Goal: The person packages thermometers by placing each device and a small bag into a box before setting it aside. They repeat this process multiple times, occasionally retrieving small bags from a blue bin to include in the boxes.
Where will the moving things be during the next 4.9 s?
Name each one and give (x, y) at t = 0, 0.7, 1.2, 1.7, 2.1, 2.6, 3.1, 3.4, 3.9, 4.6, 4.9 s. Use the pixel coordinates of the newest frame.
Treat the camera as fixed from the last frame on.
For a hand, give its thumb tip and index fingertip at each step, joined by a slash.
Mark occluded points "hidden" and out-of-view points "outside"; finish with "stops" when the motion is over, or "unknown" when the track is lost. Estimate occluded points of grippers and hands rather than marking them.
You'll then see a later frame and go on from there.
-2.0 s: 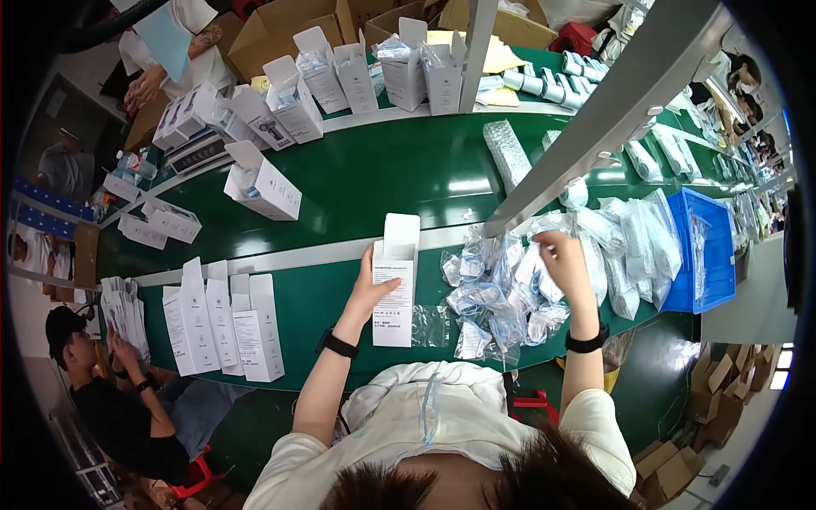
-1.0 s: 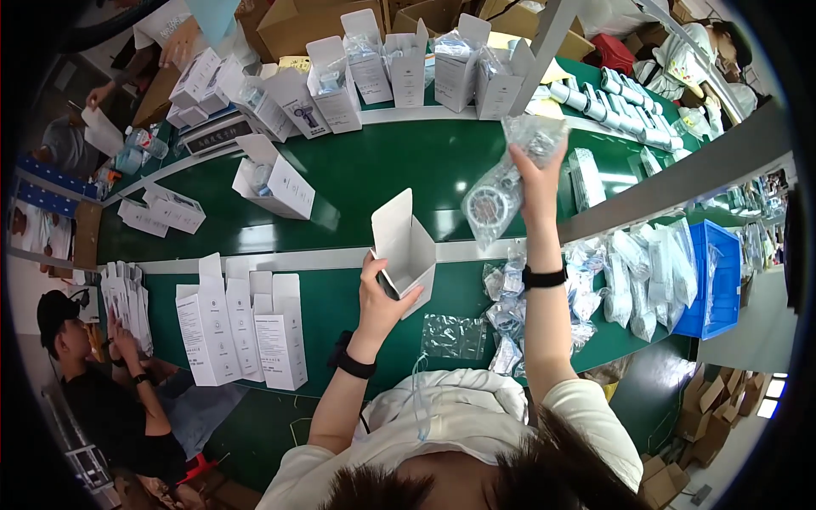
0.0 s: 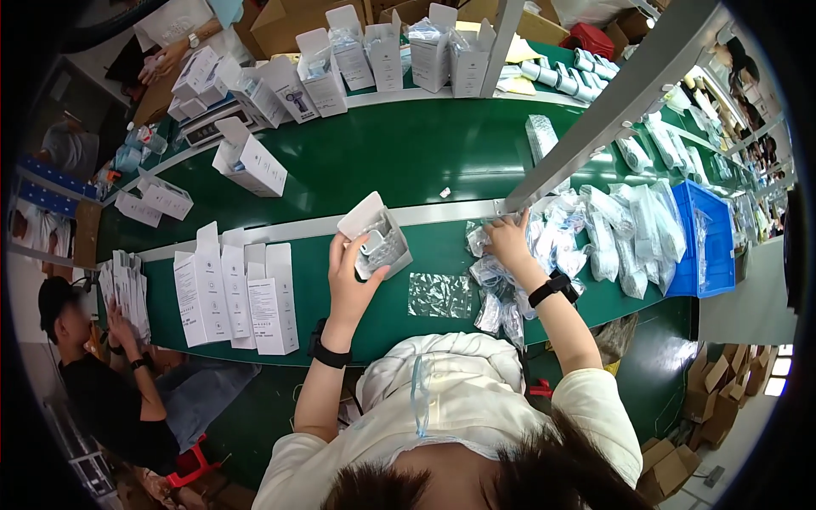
white carton box: (376, 240) (354, 242) (362, 201) (302, 151) stops
white carton box: (273, 306) (273, 306) (272, 308) (348, 255) (357, 269) (385, 232) (397, 255) (391, 225) (364, 254) (356, 256) (360, 248)
bubble-wrapped thermometer: (544, 143) (544, 143) (544, 143) (544, 143) (500, 148) (484, 148) (397, 202) (398, 231) (366, 258) (358, 266) (362, 260)
small clear accessory bag: (482, 238) (378, 245) (377, 220) (414, 133) (414, 133) hidden hidden hidden hidden hidden hidden
small clear accessory bag: hidden hidden hidden hidden hidden hidden hidden hidden (463, 237) (364, 248) (367, 248)
left hand: (385, 267)/(362, 243) (363, 244)/(356, 243) (288, 303)/(274, 281) (359, 263)/(350, 230) (354, 257)/(342, 226) (395, 261)/(371, 217) (416, 260)/(376, 244) (411, 255)/(375, 241) (363, 262)/(356, 259) (348, 256)/(343, 255) (352, 255)/(344, 253)
right hand: (489, 245)/(489, 225) (387, 273)/(383, 257) (378, 248)/(386, 180) (432, 142)/(454, 103) (498, 149)/(512, 137) (486, 149)/(529, 122) (397, 232)/(406, 197) (440, 235)/(437, 210) (469, 236)/(472, 225) (384, 284)/(372, 270) (377, 274)/(374, 265)

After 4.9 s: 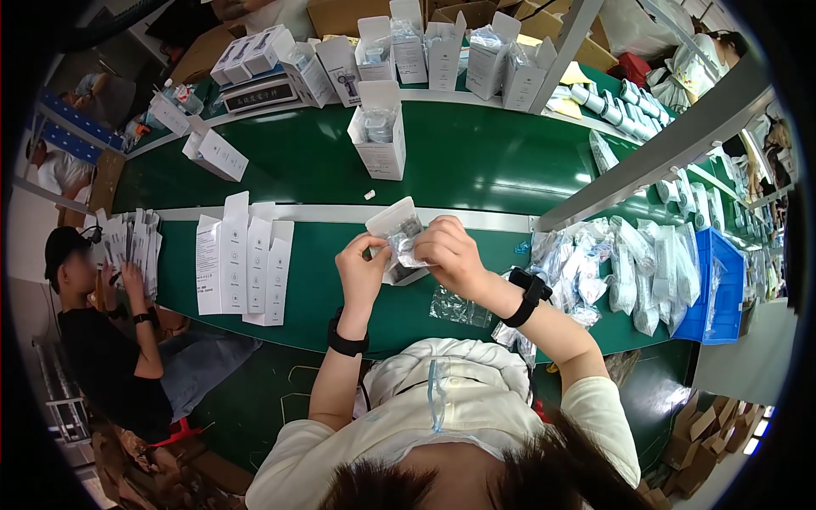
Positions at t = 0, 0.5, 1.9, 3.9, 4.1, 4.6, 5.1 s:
white carton box: (399, 242) (414, 137) stops
white carton box: (277, 275) (277, 275) (568, 281) (465, 227) (453, 238) (462, 236) (458, 231)
bubble-wrapped thermometer: hidden hidden hidden (483, 235) (456, 246) (466, 242) hidden
small clear accessory bag: hidden hidden hidden hidden (584, 232) (615, 235) (476, 237)
left hand: (389, 247)/(381, 245) (322, 240)/(297, 226) (510, 339)/(516, 249) (481, 263)/(451, 232) (464, 271)/(435, 234) (456, 239)/(450, 233) (452, 233)/(448, 229)
right hand: (414, 271)/(413, 261) (424, 284)/(422, 238) (571, 364)/(597, 257) (494, 243)/(498, 223) (584, 230)/(589, 217) (606, 236)/(613, 227) (470, 252)/(473, 233)

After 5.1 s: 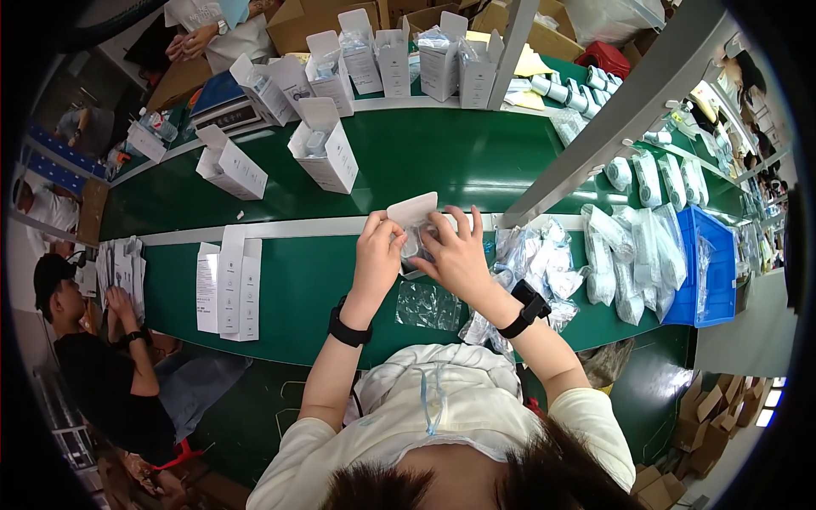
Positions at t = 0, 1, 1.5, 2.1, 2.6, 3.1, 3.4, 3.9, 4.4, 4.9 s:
white carton box: (413, 235) (323, 144) stops
white carton box: (249, 291) (327, 250) (393, 271) (407, 243) (427, 219) (392, 235) (395, 249) (406, 256) (405, 247) (412, 252)
bubble-wrapped thermometer: (567, 126) (567, 126) (567, 126) (556, 136) (549, 207) (400, 242) (403, 260) (407, 268) hidden hidden
small clear accessory bag: (418, 240) (443, 118) (443, 118) (443, 118) hidden hidden hidden hidden hidden hidden
small clear accessory bag: hidden hidden hidden hidden hidden hidden (467, 282) (472, 249) (408, 250) (416, 257)
left hand: (404, 237)/(398, 234) (328, 287)/(287, 237) (388, 260)/(366, 231) (410, 260)/(397, 214) (440, 257)/(414, 228) (405, 259)/(364, 241) (400, 278)/(367, 249) (400, 272)/(391, 259) (393, 255)/(384, 252) (397, 261)/(386, 249)
right hand: (424, 255)/(424, 236) (443, 190)/(467, 153) (574, 149)/(578, 144) (556, 154)/(575, 129) (542, 218)/(569, 203) (444, 263)/(444, 238) (460, 290)/(454, 276) (477, 249)/(482, 244) (403, 287)/(409, 274) (413, 292)/(414, 232)

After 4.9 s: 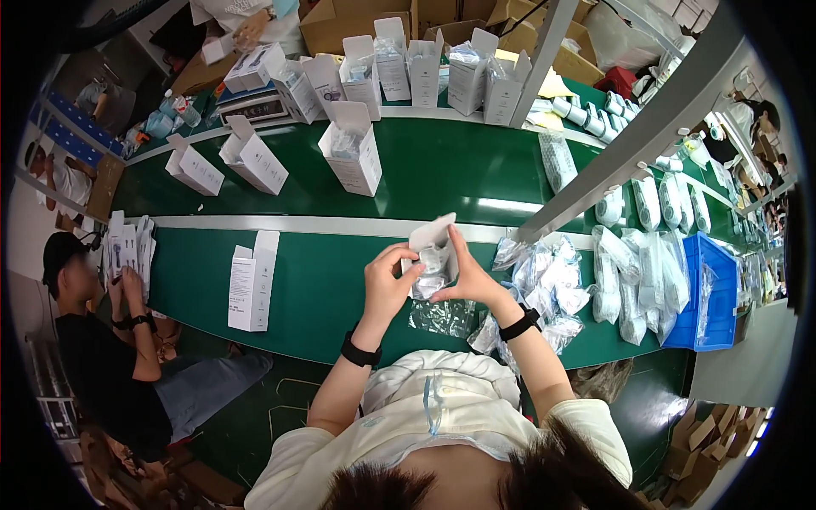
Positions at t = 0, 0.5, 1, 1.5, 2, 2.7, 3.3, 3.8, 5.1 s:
white carton box: (432, 259) (440, 144) (414, 145) stops
white carton box: (252, 286) (254, 287) (415, 286) (422, 281) (477, 247) (415, 278) (423, 273) (422, 277) (416, 268)
bubble-wrapped thermometer: (557, 162) (557, 162) (557, 162) (548, 170) (619, 256) (429, 257) (424, 284) (421, 280) hidden
small clear accessory bag: (432, 265) (438, 147) (417, 157) hidden hidden hidden hidden hidden hidden
small clear accessory bag: hidden hidden hidden hidden hidden hidden (502, 255) (460, 239) (420, 278)
left hand: (416, 267)/(406, 255) (271, 302)/(236, 277) (409, 307)/(385, 262) (426, 289)/(419, 251) (462, 282)/(459, 249) (430, 297)/(397, 273) (414, 288)/(410, 279) (408, 274)/(403, 268) (403, 264)/(402, 260)
right hand: (429, 298)/(435, 240) (428, 160)/(475, 118) (593, 217)/(595, 210) (538, 181)/(558, 154) (604, 273)/(624, 246) (444, 292)/(442, 270) (495, 259)/(494, 243) (482, 253)/(491, 252) (427, 312)/(420, 295)

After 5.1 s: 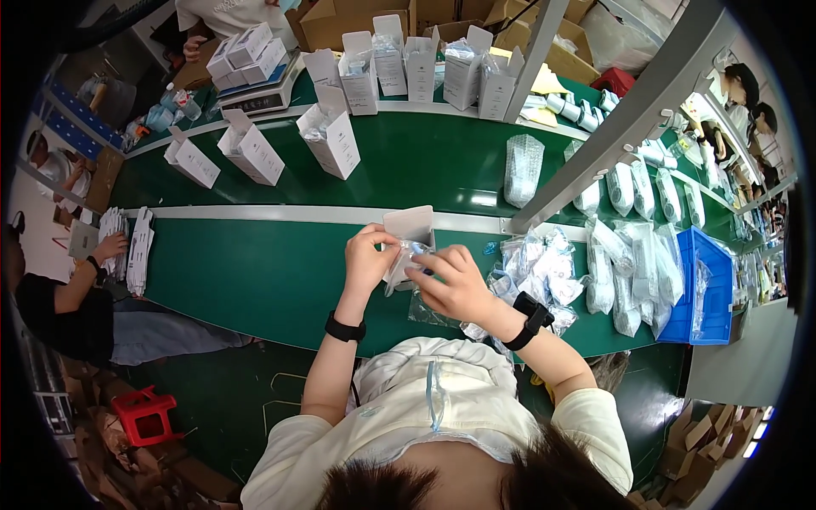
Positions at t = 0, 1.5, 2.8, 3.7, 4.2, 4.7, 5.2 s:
white carton box: (408, 245) (371, 127) (414, 127) stops
small clear accessory bag: (412, 258) (367, 124) hidden hidden hidden hidden hidden
bubble-wrapped thermometer: (523, 170) (523, 170) (589, 252) (604, 268) (604, 268) hidden hidden
bubble-wrapped thermometer: (585, 189) (585, 189) (616, 240) (631, 240) hidden hidden hidden
bubble-wrapped thermometer: (620, 186) (620, 186) (620, 186) (579, 163) (624, 239) (669, 256) hidden
bubble-wrapped thermometer: (643, 189) (643, 189) (643, 189) (685, 231) (681, 266) hidden hidden
bunch of small clear bags: hidden hidden hidden (695, 295) (695, 295) (695, 295) (662, 295)
left hand: (396, 247)/(395, 242) (387, 146)/(350, 118) (565, 293)/(561, 269) (571, 193)/(565, 178) (594, 296)/(602, 274) (714, 275)/(720, 252) (676, 288)/(666, 268)
right hand: (419, 293)/(412, 275) (605, 271)/(611, 256) (614, 234)/(623, 215) (646, 269)/(659, 244) (645, 306)/(656, 287) (679, 310)/(691, 306) (654, 302)/(666, 312)

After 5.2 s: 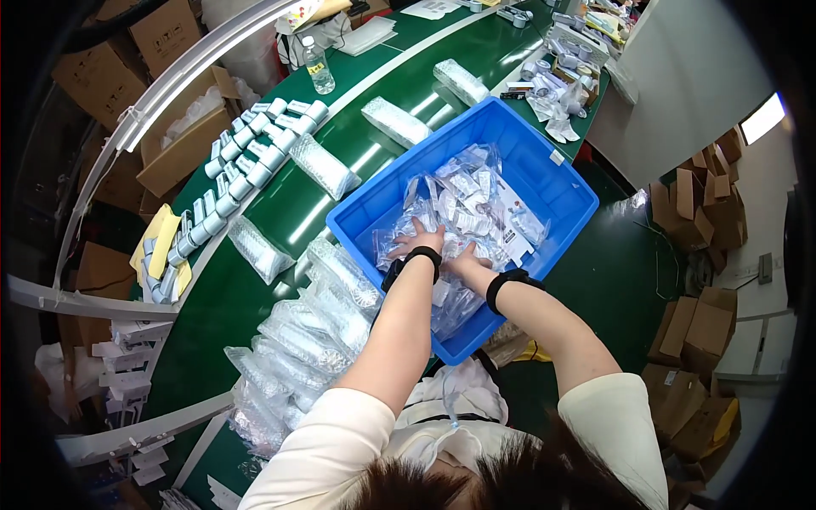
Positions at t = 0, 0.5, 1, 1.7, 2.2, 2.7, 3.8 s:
bunch of small clear bags: (440, 245) (423, 238) (448, 206) (274, 312) (240, 453) (242, 460) (246, 457)
left hand: (441, 229)/(409, 222) (424, 203)/(421, 214) (448, 149)/(452, 165) (226, 275)/(259, 257) (203, 437)/(214, 421) (212, 453)/(219, 440) (208, 421)/(193, 407)
right hand: (432, 269)/(472, 243) (429, 218)/(443, 222) (452, 177)/(457, 171) (250, 321)/(258, 284) (223, 451)/(220, 429) (227, 460)/(222, 443) (319, 447)/(306, 429)

